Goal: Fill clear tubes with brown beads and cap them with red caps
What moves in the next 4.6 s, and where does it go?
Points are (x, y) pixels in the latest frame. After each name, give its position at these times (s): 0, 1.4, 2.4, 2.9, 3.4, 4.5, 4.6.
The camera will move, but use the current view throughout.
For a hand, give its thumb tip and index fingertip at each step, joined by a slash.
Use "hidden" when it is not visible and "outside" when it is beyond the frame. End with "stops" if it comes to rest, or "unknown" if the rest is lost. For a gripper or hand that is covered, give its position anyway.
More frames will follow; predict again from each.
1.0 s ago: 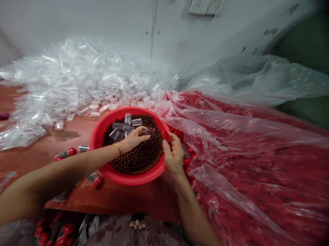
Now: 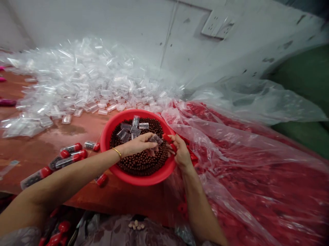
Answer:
clear plastic tube: (156, 140) (149, 144) (127, 147) hidden hidden hidden hidden
red cap: (168, 138) (156, 144) (133, 145) hidden hidden hidden hidden
left hand: (161, 144)/(158, 143) (153, 152)/(153, 148) (134, 152)/(129, 147) unknown
right hand: (174, 134)/(164, 138) (159, 152)/(154, 139) (188, 145)/(183, 140) (173, 157)/(170, 153) (180, 168)/(172, 162) (180, 153)/(178, 153) (178, 152)/(175, 151)

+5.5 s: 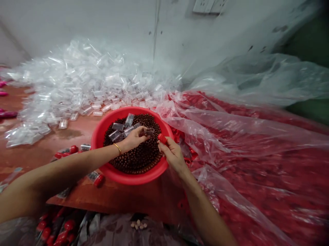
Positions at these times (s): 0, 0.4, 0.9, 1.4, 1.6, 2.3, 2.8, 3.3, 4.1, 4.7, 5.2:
clear plastic tube: (149, 131) (146, 138) (144, 139) (145, 139) (145, 139) (144, 139) (144, 142) (147, 153) (149, 153) (144, 153) (112, 159)
red cap: (166, 139) (164, 136) (156, 138) (154, 135) (156, 133) (149, 137) (149, 141) (153, 152) (154, 153) (147, 152) hidden
left hand: (151, 136)/(150, 133) (149, 149)/(150, 140) (150, 148)/(148, 144) (148, 146)/(148, 144) (149, 146)/(148, 143) (147, 147)/(147, 144) (146, 149)/(145, 146) (148, 160)/(144, 161) (148, 161)/(150, 157) (145, 158)/(144, 157) unknown

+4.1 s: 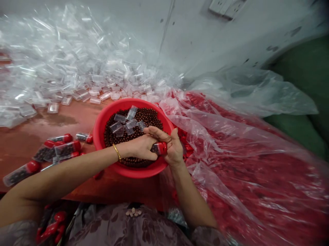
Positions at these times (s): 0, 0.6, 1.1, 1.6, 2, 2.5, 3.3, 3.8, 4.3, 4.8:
clear plastic tube: (155, 148) (149, 147) (117, 151) (69, 158) hidden hidden hidden hidden hidden hidden
red cap: (162, 148) (153, 147) hidden hidden hidden hidden hidden hidden hidden hidden
clear plastic tube: hidden hidden hidden hidden (134, 123) (137, 125) (153, 126) (151, 129) (147, 124) (142, 119)
red cap: hidden hidden hidden hidden hidden (191, 151) (194, 151) (190, 144) (157, 129) (153, 130)
left hand: (154, 155)/(156, 152) (149, 153)/(147, 151) unknown
right hand: (176, 127)/(145, 129) (161, 130)/(146, 118) (188, 149)/(184, 145) (177, 157)/(177, 157) (182, 165)/(177, 157) (187, 151)/(183, 153) (195, 153)/(185, 155) (184, 149)/(180, 149) (154, 134)/(153, 134) (148, 132)/(150, 135)

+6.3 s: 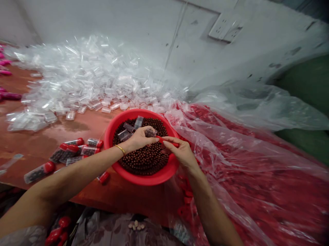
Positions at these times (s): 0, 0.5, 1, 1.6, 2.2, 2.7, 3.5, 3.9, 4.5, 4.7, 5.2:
clear plastic tube: (150, 133) (153, 139) (153, 141) (155, 151) (157, 149) hidden hidden hidden hidden hidden hidden
red cap: (160, 139) (157, 135) (158, 139) (161, 152) (163, 150) hidden hidden hidden hidden hidden hidden
red cap: hidden hidden hidden hidden hidden hidden hidden hidden (194, 151) (176, 148) (166, 147)
left hand: (161, 140)/(155, 136) (160, 148)/(159, 144) (155, 150)/(157, 146) (157, 159)/(154, 157) (159, 153)/(157, 152) unknown
right hand: (163, 143)/(161, 138) (164, 138)/(160, 134) (162, 144)/(156, 138) (169, 131)/(157, 128) (177, 127)/(157, 126) (189, 178)/(185, 172) (196, 158)/(191, 155) (189, 171)/(183, 165) (191, 158)/(190, 151) (174, 152)/(174, 145) (165, 151)/(164, 146)

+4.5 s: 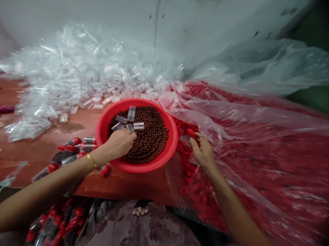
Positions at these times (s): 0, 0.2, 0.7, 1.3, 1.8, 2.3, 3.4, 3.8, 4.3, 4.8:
clear plastic tube: (139, 126) (142, 125) (145, 128) (146, 128) (148, 125) (153, 130) (152, 141) (150, 146) hidden hidden
red cap: (191, 133) (169, 132) (159, 133) (162, 132) (164, 128) (162, 123) (157, 140) (152, 144) hidden hidden
left hand: (133, 140)/(133, 141) (139, 127)/(139, 126) (145, 131)/(141, 133) (152, 125)/(151, 125) (152, 130)/(152, 128) (155, 137)/(155, 132) (150, 147)/(147, 146) (147, 149)/(148, 146) unknown
right hand: (188, 140)/(187, 134) (167, 137)/(168, 130) (158, 137)/(157, 132) (160, 137)/(158, 131) (163, 133)/(160, 128) (163, 125)/(158, 123) (164, 114)/(149, 118) (152, 119)/(143, 115) (186, 141)/(183, 139) (181, 144)/(180, 143)

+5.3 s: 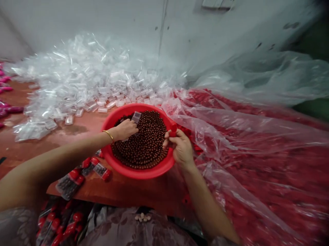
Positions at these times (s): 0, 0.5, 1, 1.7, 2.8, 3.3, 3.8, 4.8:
clear plastic tube: hidden (144, 132) (152, 126) (151, 134) (152, 153) (136, 146) hidden hidden
red cap: (173, 131) (174, 131) (174, 130) (156, 130) (157, 153) (143, 144) hidden hidden
clear plastic tube: hidden (125, 143) (125, 143) (125, 143) (125, 143) (125, 143) (125, 143) (140, 145)
left hand: (134, 133)/(135, 134) (149, 133)/(147, 136) (155, 133)/(154, 126) (155, 137)/(152, 137) (152, 156)/(153, 152) (143, 152)/(146, 142) unknown
right hand: (171, 138)/(170, 134) (171, 139)/(170, 134) (175, 132)/(168, 132) (161, 138)/(156, 127) (159, 125)/(148, 121) (194, 134)/(178, 130) (183, 158)/(184, 156) (159, 140)/(159, 142)

